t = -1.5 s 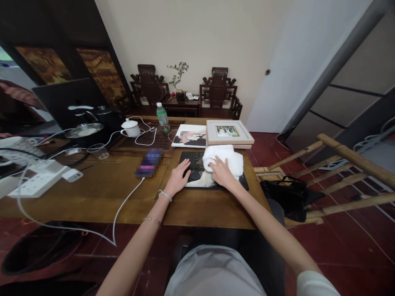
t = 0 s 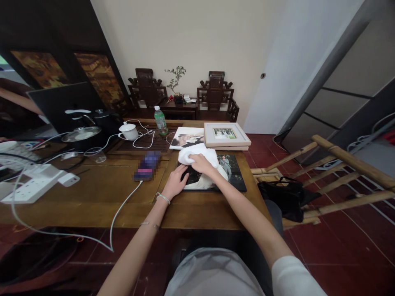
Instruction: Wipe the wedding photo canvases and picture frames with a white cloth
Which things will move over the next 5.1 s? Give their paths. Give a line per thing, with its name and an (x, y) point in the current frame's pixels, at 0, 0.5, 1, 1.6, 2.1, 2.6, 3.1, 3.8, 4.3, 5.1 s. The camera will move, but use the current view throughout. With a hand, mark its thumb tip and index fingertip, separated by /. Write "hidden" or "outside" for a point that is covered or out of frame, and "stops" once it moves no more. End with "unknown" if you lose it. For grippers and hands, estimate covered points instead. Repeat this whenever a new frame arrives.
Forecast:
white cloth: (199, 156) (240, 173) (233, 165) (233, 166) (233, 168) (231, 154) (237, 181) (234, 173) (227, 164) (226, 182)
right hand: (195, 163)/(187, 161) (242, 192)/(230, 188) (234, 179)/(225, 178) (238, 181)/(228, 182) (237, 181)/(230, 184) (234, 164)/(227, 165) (244, 203)/(234, 203) (237, 192)/(226, 189) (227, 178)/(219, 177) (230, 204)/(216, 200)

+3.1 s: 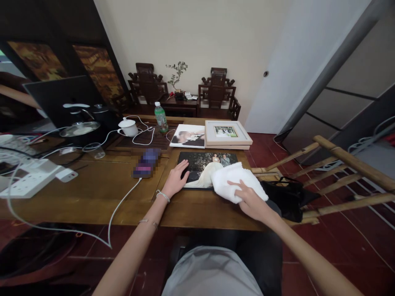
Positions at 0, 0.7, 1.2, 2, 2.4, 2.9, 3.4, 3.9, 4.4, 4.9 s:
white cloth: (238, 181) (235, 172) (227, 163) (226, 181) (218, 154) (220, 172) (214, 162) (210, 168) (219, 160) (201, 174)
left hand: (189, 172)/(191, 163) (189, 172)/(191, 164) (189, 171)/(191, 164) (189, 171)/(191, 164) (189, 171)/(191, 164) (189, 171)/(191, 163) (188, 171)/(190, 162) (187, 170)/(190, 163) (187, 170)/(191, 163) (178, 164)/(183, 154)
right hand: (244, 203)/(233, 203) (237, 191)/(226, 188) (228, 177)/(219, 176) (230, 203)/(216, 200) (216, 162)/(209, 163) (220, 190)/(209, 186) (213, 174)/(204, 173) (208, 185)/(198, 181) (216, 174)/(207, 170) (199, 194)/(189, 198)

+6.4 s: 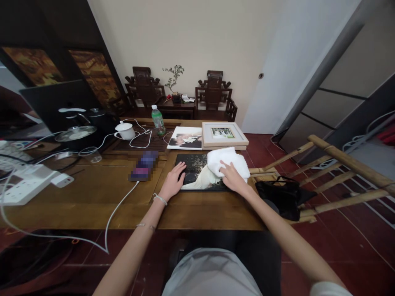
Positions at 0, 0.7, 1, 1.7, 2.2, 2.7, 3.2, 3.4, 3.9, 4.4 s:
white cloth: (228, 162) (229, 155) (230, 165) (228, 155) (234, 183) (227, 155) (233, 182) (230, 177) (227, 158) (230, 176)
right hand: (227, 177)/(218, 173) (229, 165)/(222, 165) (232, 182)/(222, 178) (228, 166)/(220, 165) (239, 207)/(226, 206) (228, 168)/(220, 166) (238, 205)/(226, 204) (236, 196)/(226, 197) (227, 171)/(218, 167) (235, 195)/(225, 195)

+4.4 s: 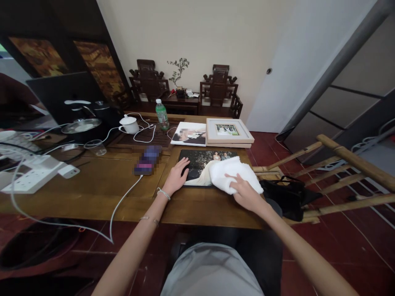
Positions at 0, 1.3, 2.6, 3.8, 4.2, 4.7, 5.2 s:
white cloth: (235, 174) (231, 152) (214, 167) (212, 175) (211, 151) (229, 153) (239, 181)
right hand: (239, 193)/(228, 193) (231, 162)/(223, 160) (213, 187)/(202, 184) (217, 195)/(207, 196) (205, 160)/(198, 157) (227, 163)/(219, 161) (244, 204)/(232, 203)

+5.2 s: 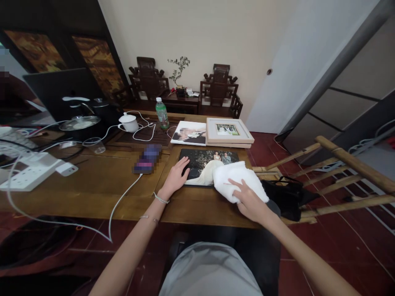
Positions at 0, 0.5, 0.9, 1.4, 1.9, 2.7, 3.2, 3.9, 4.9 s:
white cloth: (238, 181) (233, 152) (240, 187) (221, 151) (222, 183) (216, 175) (217, 154) (225, 167) (238, 165)
right hand: (243, 203)/(232, 202) (233, 163)/(225, 162) (247, 213)/(234, 214) (218, 162)/(210, 158) (222, 207)/(207, 204) (215, 195)/(203, 192) (211, 165)/(202, 160) (224, 184)/(214, 182) (237, 180)/(227, 175)

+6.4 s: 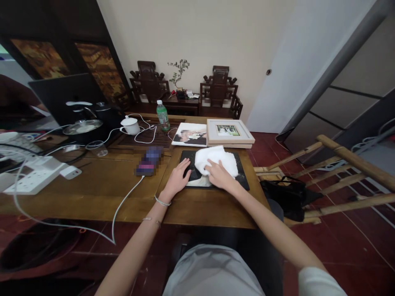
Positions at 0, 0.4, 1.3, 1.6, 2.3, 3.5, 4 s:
white cloth: (216, 161) (213, 162) (199, 169) (214, 177) (198, 152) (211, 177) (235, 159)
left hand: (191, 170)/(193, 162) (191, 170)/(193, 162) (175, 161)/(181, 151) (189, 166)/(192, 158) (192, 169)/(194, 164) (190, 168)/(192, 158) (191, 169)/(193, 163)
right hand: (212, 174)/(204, 170) (208, 177)/(199, 173) (194, 190)/(185, 189) (218, 199)/(208, 198) (194, 159)/(188, 159) (216, 197)/(206, 199) (229, 168)/(222, 163)

